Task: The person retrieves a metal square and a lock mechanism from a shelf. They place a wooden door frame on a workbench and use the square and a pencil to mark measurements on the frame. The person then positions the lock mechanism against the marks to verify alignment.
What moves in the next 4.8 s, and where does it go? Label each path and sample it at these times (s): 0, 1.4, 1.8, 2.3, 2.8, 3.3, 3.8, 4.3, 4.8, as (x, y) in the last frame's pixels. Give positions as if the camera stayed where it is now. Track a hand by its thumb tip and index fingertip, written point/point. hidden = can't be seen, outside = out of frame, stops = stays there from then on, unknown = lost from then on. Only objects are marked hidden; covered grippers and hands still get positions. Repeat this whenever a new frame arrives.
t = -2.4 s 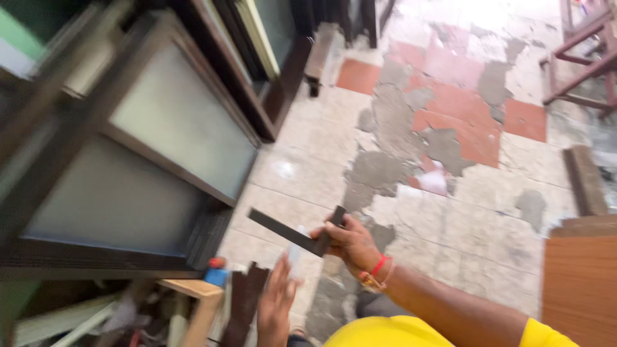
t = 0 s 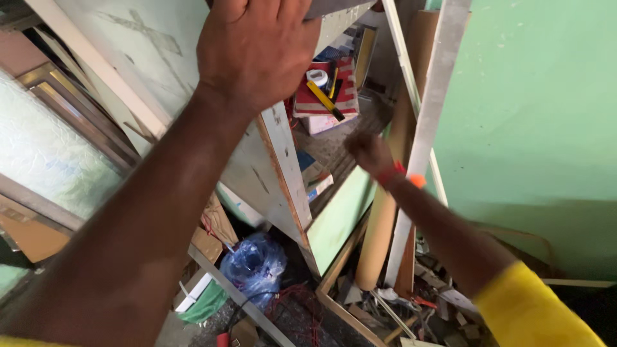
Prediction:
metal try square: hidden (337, 281) outside outside outside outside outside outside hidden
left hand: (295, 26)/(289, 21) outside (340, 235)/(338, 229) outside outside outside outside outside outside
right hand: (353, 147)/(352, 150) (339, 287)/(324, 270) outside outside outside outside outside outside outside

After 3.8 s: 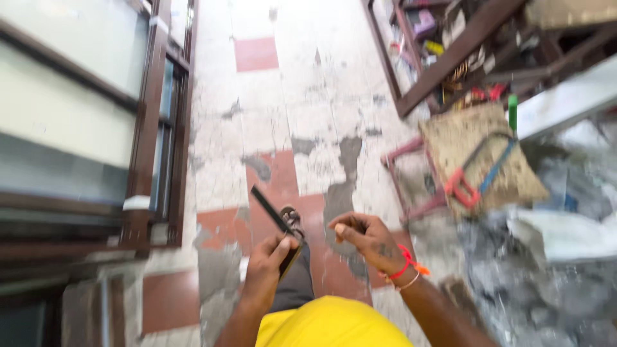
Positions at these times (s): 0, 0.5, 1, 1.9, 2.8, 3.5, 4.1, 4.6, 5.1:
metal try square: (278, 221) (356, 144) (443, 10) outside outside (568, 39) (559, 47) (566, 42) (563, 48)
left hand: (288, 243)/(295, 250) (361, 177)/(361, 185) (427, 56)/(430, 54) outside outside (533, 43)/(551, 43) (519, 47)/(535, 54) (527, 42)/(544, 48) (521, 47)/(541, 53)
right hand: (341, 230)/(334, 231) (368, 182)/(364, 185) (431, 62)/(440, 58) outside (531, 88)/(564, 94) (529, 80)/(558, 92) (532, 77)/(562, 88) stops

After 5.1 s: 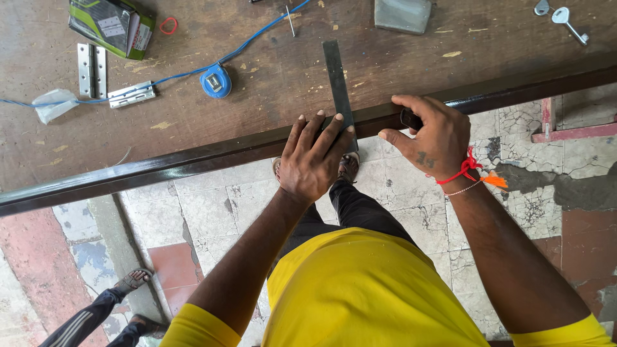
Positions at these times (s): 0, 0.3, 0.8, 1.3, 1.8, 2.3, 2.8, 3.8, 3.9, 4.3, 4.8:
metal try square: (341, 100) (340, 100) (339, 99) (323, 105) (225, 128) (310, 110) (310, 111) (313, 109) stops
serrated flat metal blade: hidden hidden hidden hidden hidden hidden hidden (378, 142) (369, 141) (345, 144) (339, 148)
left hand: (343, 147)/(350, 127) (344, 148)/(349, 129) (341, 146)/(348, 127) (334, 136)/(334, 127) (242, 164)/(235, 151) (313, 157)/(317, 141) (311, 154)/(319, 137) stops
right hand: (377, 134)/(394, 99) (379, 134)/(396, 99) (377, 134)/(394, 100) (377, 135)/(394, 101) (315, 182)/(298, 142) (362, 146)/(362, 121) (358, 143)/(359, 120) (363, 131)/(368, 118) (353, 131)/(351, 110) (335, 134)/(332, 117) (330, 135)/(327, 119)

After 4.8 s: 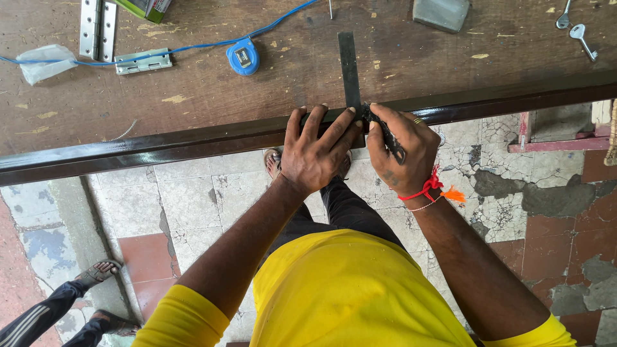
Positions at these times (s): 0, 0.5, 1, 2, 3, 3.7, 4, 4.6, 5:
metal try square: (352, 92) (354, 90) (355, 89) (353, 89) (353, 88) (282, 139) (320, 157) (314, 10) (349, 22)
serrated flat metal blade: (386, 135) (383, 139) (372, 141) (385, 146) (377, 156) (446, 143) (370, 164) hidden hidden
left hand: (348, 143)/(358, 122) (348, 143)/(358, 121) (348, 143)/(359, 121) (347, 142)/(357, 118) (352, 141)/(360, 117) (288, 136)/(296, 143) (312, 173)/(321, 174) (262, 181)/(256, 162) (237, 195)/(236, 180)
right hand: (377, 122)/(377, 105) (373, 124)/(374, 106) (367, 123)/(367, 105) (378, 131)/(378, 114) (377, 137)/(375, 120) (425, 144)/(430, 120) (347, 169)/(352, 154) (333, 5)/(339, 2) outside

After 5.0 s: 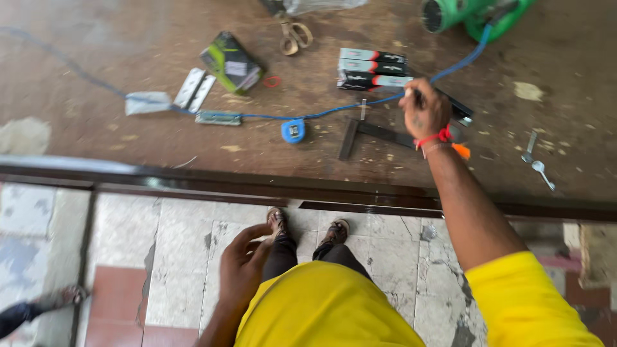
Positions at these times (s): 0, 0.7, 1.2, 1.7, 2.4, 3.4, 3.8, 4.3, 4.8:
serrated flat metal blade: hidden hidden (394, 168) (404, 188) (404, 185) (410, 186) (410, 190) (395, 190) (425, 184)
black lock mechanism: (456, 107) (455, 107) (362, 180) (370, 185) (365, 184) (359, 185) (357, 188) (351, 189) (352, 192)
left hand: (269, 242)/(269, 229) (273, 225)/(272, 200) (341, 187)/(338, 171) (337, 189)/(338, 173) (332, 191)/(332, 172) (333, 198)/(331, 182) (333, 197)/(329, 184) (333, 200)/(330, 187) (334, 200)/(334, 186)
right hand: (412, 91)/(412, 90) (473, 119)/(479, 114) (373, 180)/(382, 171) (384, 195)/(396, 186) (383, 192)/(395, 185) (389, 197)/(401, 190) (389, 198)/(401, 192) (378, 194)/(384, 186) (408, 183)/(409, 174)

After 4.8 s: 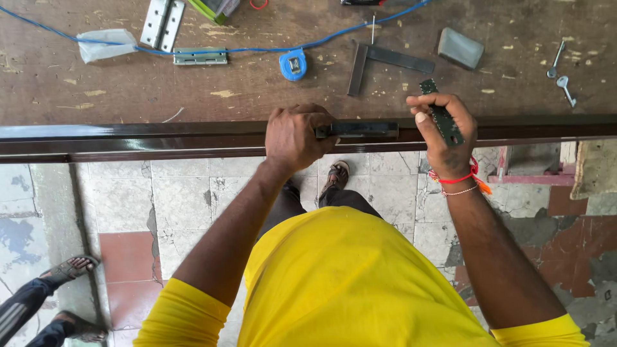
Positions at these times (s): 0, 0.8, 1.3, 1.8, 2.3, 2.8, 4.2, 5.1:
serrated flat metal blade: (441, 113) (346, 146) (333, 146) (328, 153) (341, 149) (355, 145) hidden (378, 76)
black lock mechanism: (359, 130) (344, 127) (359, 126) (358, 127) (363, 126) (359, 125) (366, 123) (361, 111)
left hand: (334, 143)/(333, 126) (331, 145)/(332, 122) (324, 137)/(332, 123) (325, 136)/(332, 125) (327, 136)/(330, 129) (334, 139)/(335, 122) (329, 136)/(333, 124) (321, 146)/(324, 111)
right hand: (421, 114)/(421, 103) (340, 144)/(339, 135) (325, 143)/(325, 130) (321, 145)/(320, 133) (323, 143)/(320, 135) (349, 143)/(353, 135) (324, 141)/(325, 135) (390, 98)/(382, 89)

